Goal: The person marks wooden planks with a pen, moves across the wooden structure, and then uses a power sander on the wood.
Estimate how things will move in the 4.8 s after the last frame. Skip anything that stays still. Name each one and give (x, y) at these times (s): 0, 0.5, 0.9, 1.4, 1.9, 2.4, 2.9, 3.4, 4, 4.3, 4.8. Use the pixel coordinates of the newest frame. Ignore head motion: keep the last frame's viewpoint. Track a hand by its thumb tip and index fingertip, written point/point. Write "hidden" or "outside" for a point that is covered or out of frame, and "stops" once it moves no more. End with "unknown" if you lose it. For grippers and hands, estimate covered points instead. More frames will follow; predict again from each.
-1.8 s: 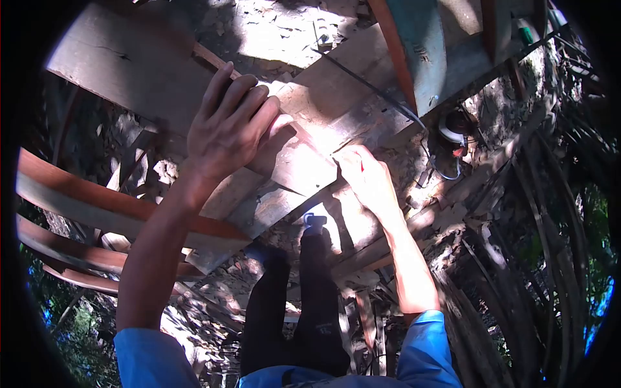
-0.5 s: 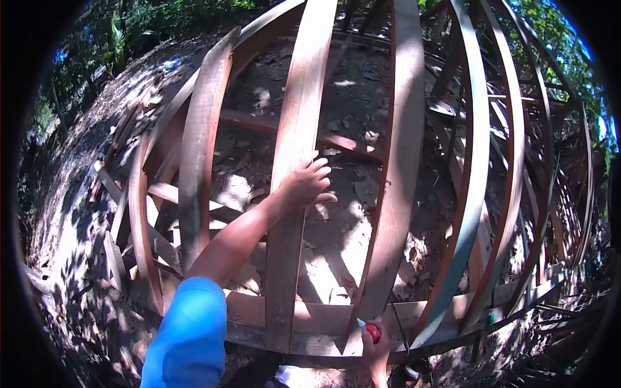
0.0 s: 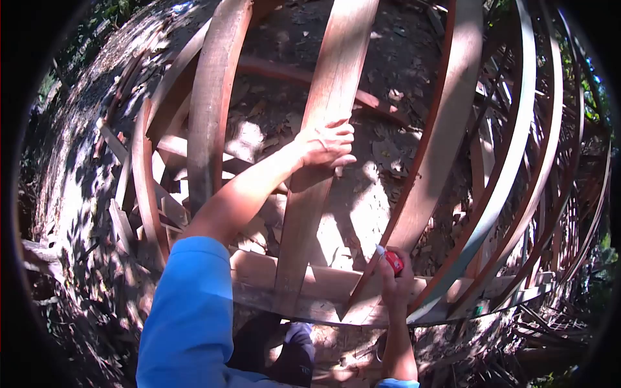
small red pen-like bottle with white tip: (392, 261) (401, 341) (425, 368) (441, 315) (438, 311) (492, 115) outside outside outside outside outside
left hand: (351, 162)/(340, 152) (352, 159)/(343, 149) (352, 159)/(342, 151) (353, 160)/(357, 149) (356, 165)/(361, 148) outside outside outside outside outside outside
right hand: (383, 261)/(388, 251) (395, 337)/(400, 329) (418, 363)/(427, 354) (435, 312)/(439, 303) (434, 306)/(435, 301) (488, 111)/(485, 107) outside outside outside outside outside

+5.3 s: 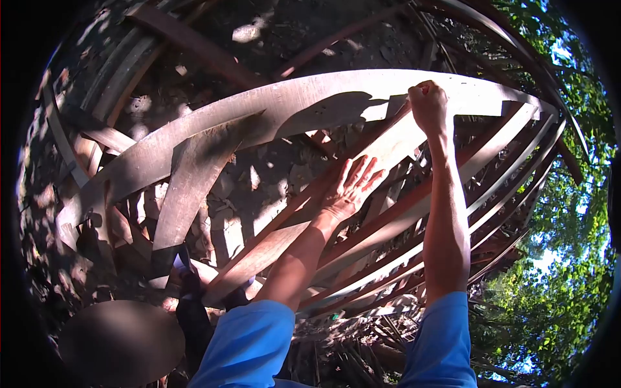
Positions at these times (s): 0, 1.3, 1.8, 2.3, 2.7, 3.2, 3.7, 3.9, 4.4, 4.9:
small red pen-like bottle with white tip: (424, 90) (417, 216) (466, 195) (516, 169) (523, 160) (530, 149) (535, 139) (534, 125) hidden hidden
left hand: (362, 188)/(384, 170) (495, 147)/(499, 113) (503, 142)/(504, 101) (504, 141)/(504, 101) (507, 142)/(505, 102) (505, 139)/(505, 102) (500, 141)/(504, 104) (497, 138)/(502, 103) unknown
right hand: (413, 93)/(415, 94) (421, 212)/(417, 214) (441, 186)/(435, 182) (518, 166)/(516, 164) (517, 107)/(515, 107) (518, 105)/(517, 107) (537, 136)/(533, 134) (534, 123)/(531, 122) stops

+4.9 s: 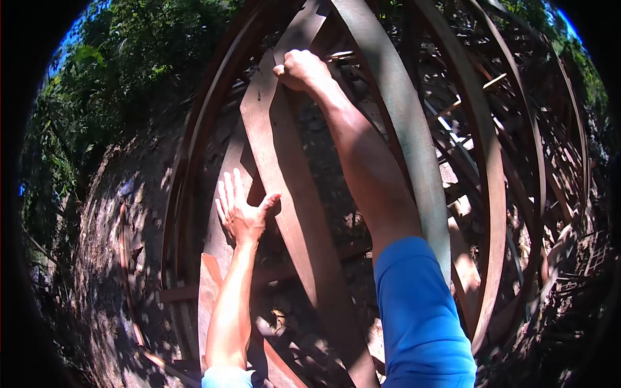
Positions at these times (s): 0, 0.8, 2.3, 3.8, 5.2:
small red pen-like bottle with white tip: hidden hidden (383, 346) outside outside
left hand: (279, 195)/(234, 172) (280, 196)/(235, 172) outside/(312, 368) outside outside/(431, 387)
right hand: (276, 71)/(288, 69) (277, 81)/(289, 82) (380, 345)/(387, 338) outside outside

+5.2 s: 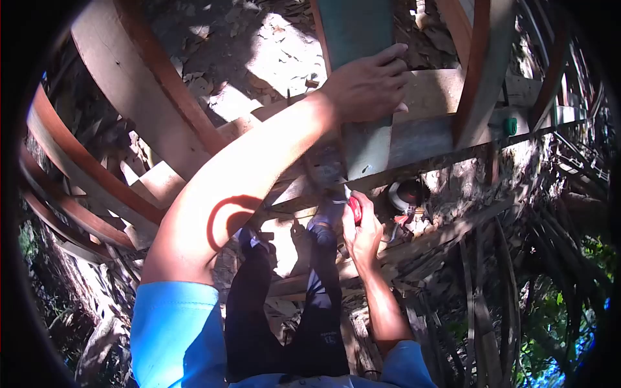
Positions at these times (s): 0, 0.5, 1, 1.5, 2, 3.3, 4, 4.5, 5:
small red pen-like bottle with white tip: (353, 208) (338, 188) (353, 201) (380, 179) (404, 160) (455, 213) (459, 164) (497, 152) (490, 140)
left hand: (403, 110)/(387, 88) (404, 113)/(384, 89) (407, 109)/(391, 87) (403, 109)/(389, 88) (402, 104)/(394, 91) (521, 80)/(522, 66) (509, 81)/(506, 63) (509, 79)/(509, 66) (510, 79)/(510, 67)
right hand: (349, 208)/(357, 193) (338, 186)/(342, 173) (349, 201)/(354, 185) (339, 201)/(345, 189) (401, 159)/(402, 151) (451, 212)/(456, 203) (456, 164)/(461, 160) (497, 147)/(492, 145) (490, 139)/(487, 137)

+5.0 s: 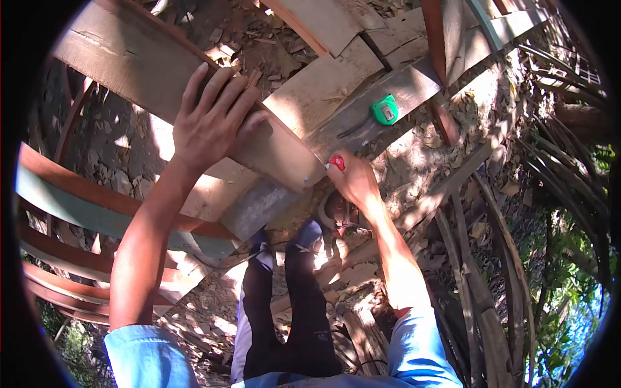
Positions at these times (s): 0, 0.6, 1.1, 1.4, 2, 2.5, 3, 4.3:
small red pen-like bottle with white tip: (337, 163) (322, 221) (282, 204) (309, 237) (365, 301) (503, 173) hidden hidden
left hand: (262, 111)/(252, 91) (258, 109)/(248, 91) (249, 116)/(235, 97) (249, 116)/(233, 92) (252, 116)/(238, 96) (254, 119)/(247, 86) unknown
right hand: (332, 165)/(335, 159) (317, 222)/(319, 208) (280, 207)/(283, 196) (278, 202)/(281, 199) (357, 301)/(368, 290) (406, 343)/(411, 332) unknown

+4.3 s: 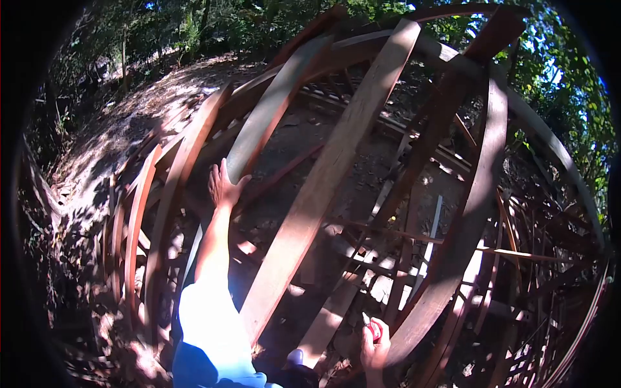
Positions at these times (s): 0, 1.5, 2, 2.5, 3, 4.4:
small red pen-like bottle with white tip: (373, 330) (286, 52) (285, 51) (328, 41) (331, 39) (364, 49)
right hand: (364, 328)/(371, 320) (283, 56)/(291, 55) (282, 55)/(290, 55) (323, 37)/(331, 42) (326, 40)/(335, 40) (362, 40)/(365, 47)

